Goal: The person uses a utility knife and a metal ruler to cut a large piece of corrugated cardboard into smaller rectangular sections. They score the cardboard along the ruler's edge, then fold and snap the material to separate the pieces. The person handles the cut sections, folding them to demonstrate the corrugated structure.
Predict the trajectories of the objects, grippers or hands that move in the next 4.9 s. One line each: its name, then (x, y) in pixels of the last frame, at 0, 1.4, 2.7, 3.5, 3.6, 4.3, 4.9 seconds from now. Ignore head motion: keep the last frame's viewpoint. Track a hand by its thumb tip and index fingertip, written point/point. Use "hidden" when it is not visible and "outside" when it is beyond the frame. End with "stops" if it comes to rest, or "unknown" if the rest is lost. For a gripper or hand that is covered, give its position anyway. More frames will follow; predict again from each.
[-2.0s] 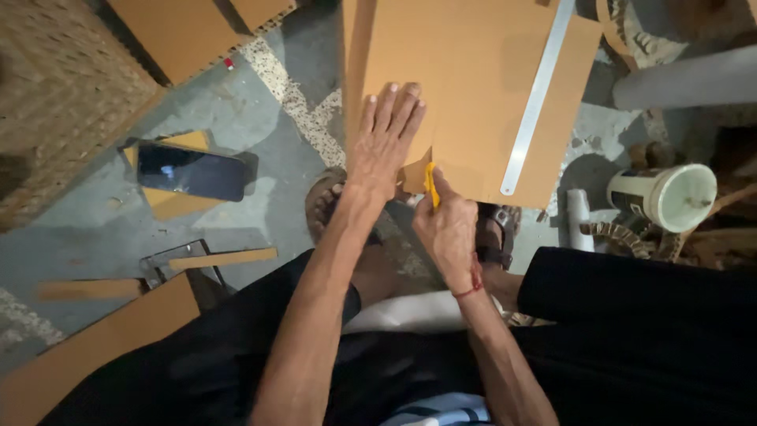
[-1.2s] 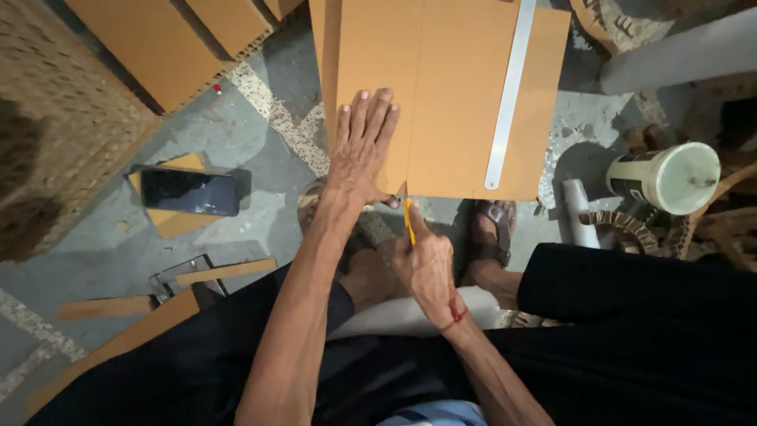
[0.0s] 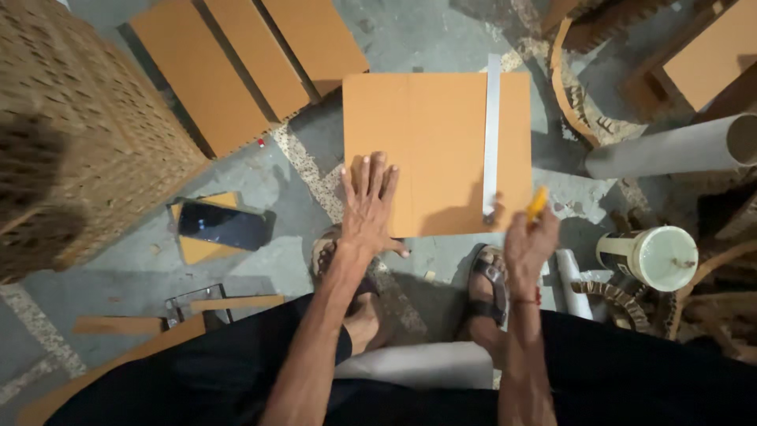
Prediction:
yellow utility knife: (536, 206) (417, 154) (414, 255) (492, 161) (486, 129) (477, 107) (479, 103)
left hand: (404, 256)/(392, 166) (400, 252)/(395, 171) (401, 253)/(401, 166) (452, 256)/(454, 173) (450, 246)/(455, 170) (448, 250)/(454, 173) (450, 243)/(456, 176)
right hand: (523, 211)/(534, 202) (414, 154)/(417, 138) (412, 278)/(416, 248) (489, 169)/(502, 148) (482, 134)/(492, 112) (476, 112)/(481, 91) (480, 109)/(483, 105)

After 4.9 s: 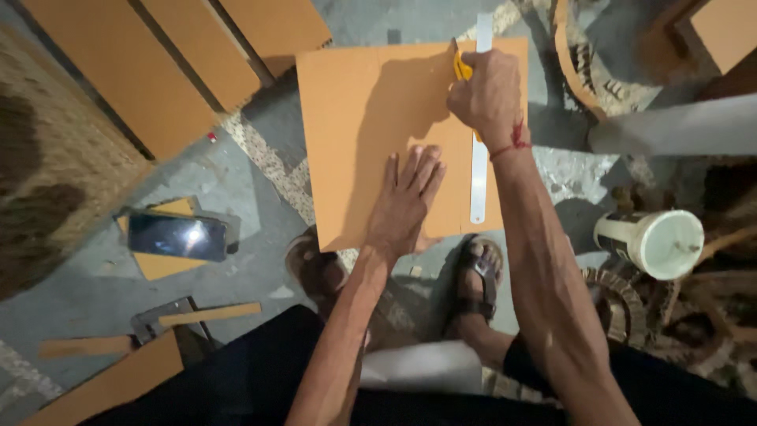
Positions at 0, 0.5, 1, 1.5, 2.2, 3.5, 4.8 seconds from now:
yellow utility knife: (464, 73) (464, 138) (468, 229) (466, 251) (461, 241) (493, 188) (430, 260)
metal ruler: (480, 133) (480, 133) (480, 133) (480, 133) (480, 133) (482, 119) (392, 163)
left hand: (435, 240)/(439, 165) (429, 238)/(437, 161) (421, 197)/(439, 155) (438, 233)/(440, 157) (440, 233)/(440, 155) (388, 263)/(388, 162) (393, 238)/(390, 165)
right hand: (465, 82)/(468, 77) (465, 148)/(465, 123) (469, 240)/(469, 215) (463, 259)/(470, 237) (455, 256)/(463, 237) (476, 189)/(490, 180) (406, 251)/(409, 251)

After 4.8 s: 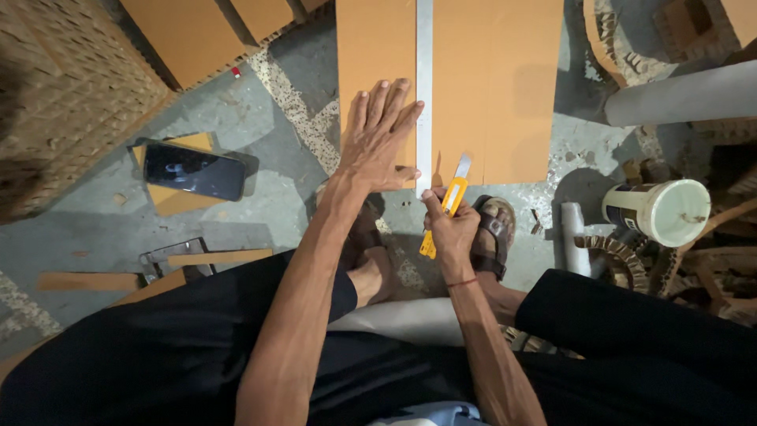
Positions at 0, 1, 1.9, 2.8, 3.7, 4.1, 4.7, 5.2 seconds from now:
left hand: (415, 179)/(419, 100) (416, 172)/(419, 97) (418, 172)/(417, 96) (418, 171)/(419, 96) (418, 174)/(417, 97) (419, 170)/(414, 99) (418, 138)/(416, 86) (410, 133)/(411, 24)
right hand: (426, 193)/(428, 195) (427, 187)/(430, 189) (427, 186)/(430, 177) (425, 185)/(428, 175) (425, 185)/(428, 177) (425, 186)/(428, 177) (420, 188)/(422, 178) (418, 187)/(421, 177)

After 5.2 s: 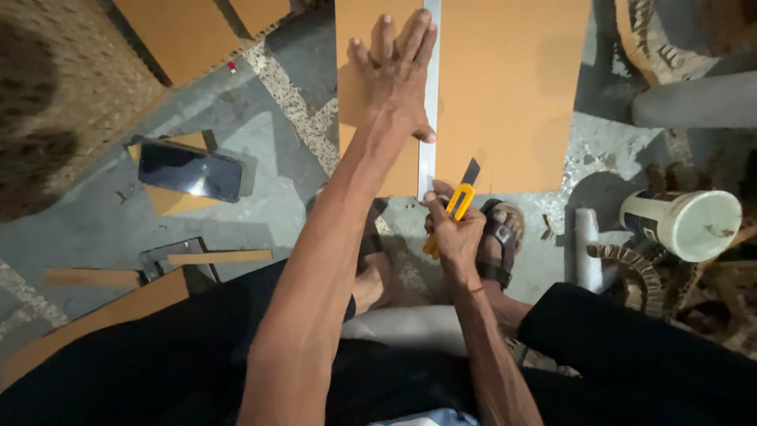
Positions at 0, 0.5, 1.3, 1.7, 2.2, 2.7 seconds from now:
yellow utility knife: (457, 206) (458, 207) (455, 208) (485, 168) (453, 28) (457, 12)
right hand: (429, 196)/(433, 185) (429, 197)/(433, 184) (429, 198)/(434, 189) (473, 157)/(470, 155) (450, 27)/outside (453, 14)/outside

